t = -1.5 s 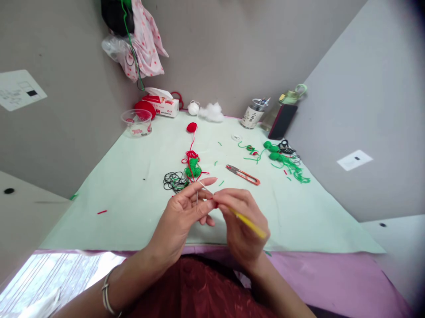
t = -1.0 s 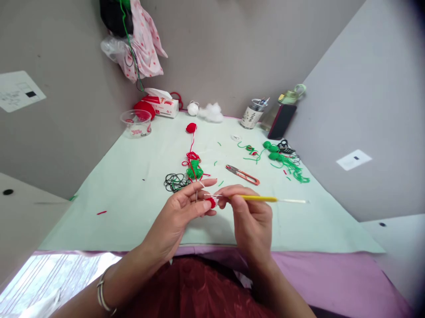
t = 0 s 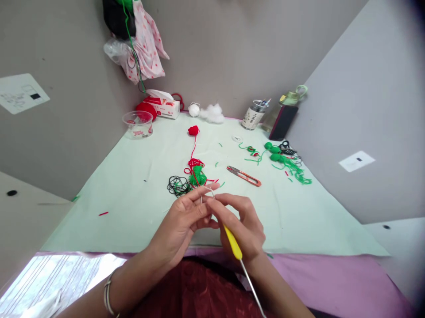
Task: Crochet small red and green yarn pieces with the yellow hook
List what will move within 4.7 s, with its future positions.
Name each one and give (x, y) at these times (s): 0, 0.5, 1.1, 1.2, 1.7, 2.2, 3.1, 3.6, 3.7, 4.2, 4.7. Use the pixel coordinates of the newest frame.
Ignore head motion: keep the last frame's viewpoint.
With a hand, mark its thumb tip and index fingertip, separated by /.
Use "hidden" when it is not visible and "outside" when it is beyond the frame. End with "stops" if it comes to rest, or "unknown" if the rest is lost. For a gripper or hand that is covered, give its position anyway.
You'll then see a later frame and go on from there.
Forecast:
yellow crochet hook: (232, 242) (259, 194) (227, 246) (236, 246) (234, 240) (261, 195) (255, 214) (256, 205) (261, 194) (272, 218) (259, 223)
small red and white crochet piece: (205, 201) (212, 203) (208, 202) (206, 202) (207, 202) (213, 205) (216, 206) (212, 206) stops
right hand: (218, 210)/(207, 204) (237, 193)/(223, 195) (213, 216)/(200, 207) (219, 213)/(205, 206) (219, 208)/(208, 206) (236, 193)/(225, 196) (223, 205)/(211, 201) (230, 198)/(219, 199) (240, 194)/(226, 197) (238, 206)/(225, 203) (229, 207)/(218, 202)

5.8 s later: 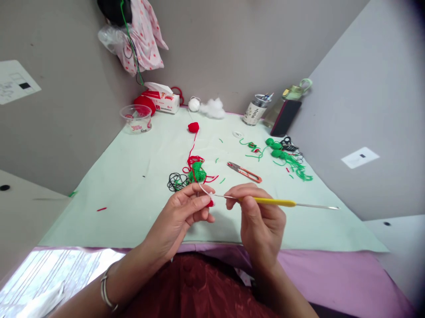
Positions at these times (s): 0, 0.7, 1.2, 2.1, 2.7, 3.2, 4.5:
yellow crochet hook: (272, 202) (267, 205) (261, 199) (233, 246) (255, 204) (254, 199) (294, 187)
small red and white crochet piece: (211, 202) (212, 205) (212, 200) (210, 199) (213, 199) (213, 200) (262, 212)
white yarn strand: (203, 187) (203, 189) (204, 186) (201, 184) (203, 186) (206, 187) (225, 198)
left hand: (215, 194)/(214, 192) (218, 198)/(214, 198) (216, 197)/(218, 185) (217, 197)/(214, 177) (218, 195)/(217, 180) (219, 199)/(221, 184) (228, 200)/(233, 168)
right hand: (245, 194)/(232, 196) (237, 197)/(224, 198) (234, 192)/(225, 193) (215, 211)/(202, 204) (225, 197)/(212, 196) (228, 192)/(218, 196) (282, 189)/(272, 199)

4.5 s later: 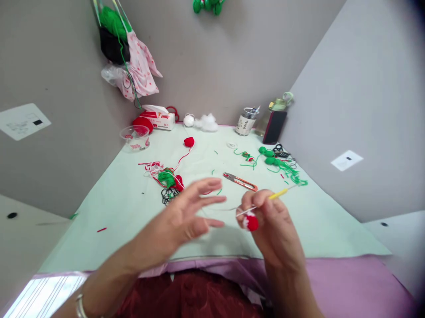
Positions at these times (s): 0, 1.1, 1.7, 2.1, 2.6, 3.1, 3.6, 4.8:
yellow crochet hook: (275, 196) (250, 200) (257, 243) (266, 214) (265, 216) (256, 198) (260, 238) (261, 205)
small red and white crochet piece: (250, 222) (214, 217) (211, 213) (210, 214) (207, 207) (212, 213) (210, 213) (213, 217)
white yarn strand: (216, 210) (202, 197) (197, 198) (199, 195) (202, 195) (203, 199) stops
left hand: (215, 213)/(222, 182) (218, 211)/(217, 192) (216, 211)/(210, 191) (216, 209)/(215, 190) (214, 205)/(216, 194) (217, 209)/(215, 195) (213, 209)/(213, 197) (218, 210)/(215, 193)
right hand: (265, 199)/(258, 209) (235, 199)/(226, 207) (224, 224)/(213, 215) (237, 209)/(225, 210) (235, 207)/(224, 204) (239, 198)/(227, 205) (230, 222)/(216, 220) (239, 205)/(228, 208)

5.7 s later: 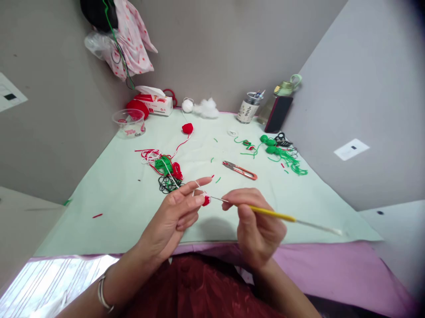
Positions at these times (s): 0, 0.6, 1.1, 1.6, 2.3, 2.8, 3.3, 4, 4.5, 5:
yellow crochet hook: (270, 213) (257, 185) (258, 186) (315, 198) (247, 172) (247, 158) (253, 143) (257, 133) (242, 135) (223, 150)
small red and white crochet piece: (205, 200) (209, 207) (238, 217) (327, 272) (254, 219) (254, 206) (256, 167) (257, 143) (238, 149) (220, 162)
small green yarn bundle: (163, 164) (163, 164) (163, 164) (163, 164) (163, 164) (77, 20) (207, 143) (246, 131) (223, 140) (206, 155)
tangle of red yarn: (152, 156) (152, 156) (152, 156) (146, 169) (143, 168) (139, 133) (153, 153) stops
tangle of black yarn: (169, 183) (169, 183) (169, 183) (169, 183) (169, 183) (141, 132) (151, 152) stops
white yarn strand: (198, 184) (203, 188) (212, 194) (230, 243) (192, 214) (189, 199) (199, 167) (205, 149) (213, 145) hidden
left hand: (214, 197)/(215, 180) (221, 203)/(222, 184) (218, 207)/(217, 202) (161, 170)/(160, 175) (168, 145)/(168, 144) (90, 23)/(73, 11) (218, 141)/(207, 139) (166, 47)/(162, 71) (215, 132)/(216, 140) (207, 119)/(205, 125)
right hand: (233, 202)/(220, 200) (243, 185)/(232, 195) (254, 188)/(245, 203) (340, 246)/(276, 244) (249, 185)/(245, 207) (250, 167)/(241, 188) unknown

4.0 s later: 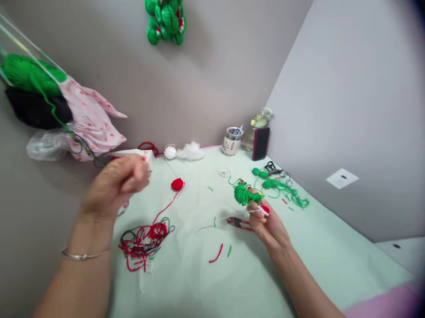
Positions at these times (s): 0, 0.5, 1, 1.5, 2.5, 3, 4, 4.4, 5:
yellow crochet hook: (259, 198) (245, 206) (227, 224) (246, 240) (250, 241) (259, 244) (235, 221) (218, 220) (220, 221)
small red and white crochet piece: (264, 211) (247, 228) (231, 250) (249, 268) (257, 270) (280, 286) (229, 254) (214, 253) (211, 257)
small green yarn bundle: (246, 194) (226, 214) (211, 238) (223, 253) (200, 252) (203, 188) (192, 188) stops
white yarn strand: (207, 227) (217, 228) hidden hidden (224, 259) (197, 247) (195, 273) (190, 265) (194, 266)
left hand: (140, 160)/(139, 180) (215, 211)/(218, 217) (203, 199)/(201, 203) (117, 165)/(102, 169) (211, 246)/(206, 234) (197, 189)/(196, 189) (186, 211)/(205, 211) (185, 215)/(197, 229) (203, 214)/(211, 221)
right hand: (255, 200)/(254, 197) (239, 208)/(232, 212) (221, 227)/(214, 236) (237, 245)/(225, 238) (243, 241)/(238, 250) (257, 253)/(257, 266) (218, 226)/(207, 222) (201, 226)/(202, 235) (207, 227)/(199, 232)

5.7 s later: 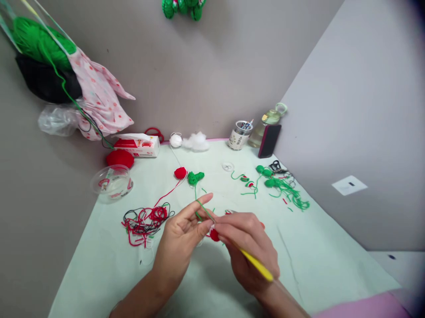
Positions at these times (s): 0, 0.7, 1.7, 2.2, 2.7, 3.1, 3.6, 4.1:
yellow crochet hook: (256, 264) (262, 236) (263, 221) (257, 210) (275, 230) (274, 264) (275, 259) (268, 222)
small red and white crochet piece: (214, 233) (219, 235) (212, 227) (216, 229) (215, 228) (213, 226) (213, 224) (214, 229)
left hand: (218, 217)/(214, 194) (223, 225)/(220, 199) (215, 217)/(213, 199) (220, 222)/(218, 201) (217, 221)/(216, 203) (219, 221)/(213, 201) (221, 221)/(211, 197) (211, 210)/(221, 197)
right hand: (224, 233)/(211, 228) (228, 227)/(222, 222) (238, 217)/(228, 218) (244, 209)/(233, 219) (248, 225)/(232, 229) (239, 240)/(222, 236) (242, 238)/(223, 233) (246, 219)/(234, 224)

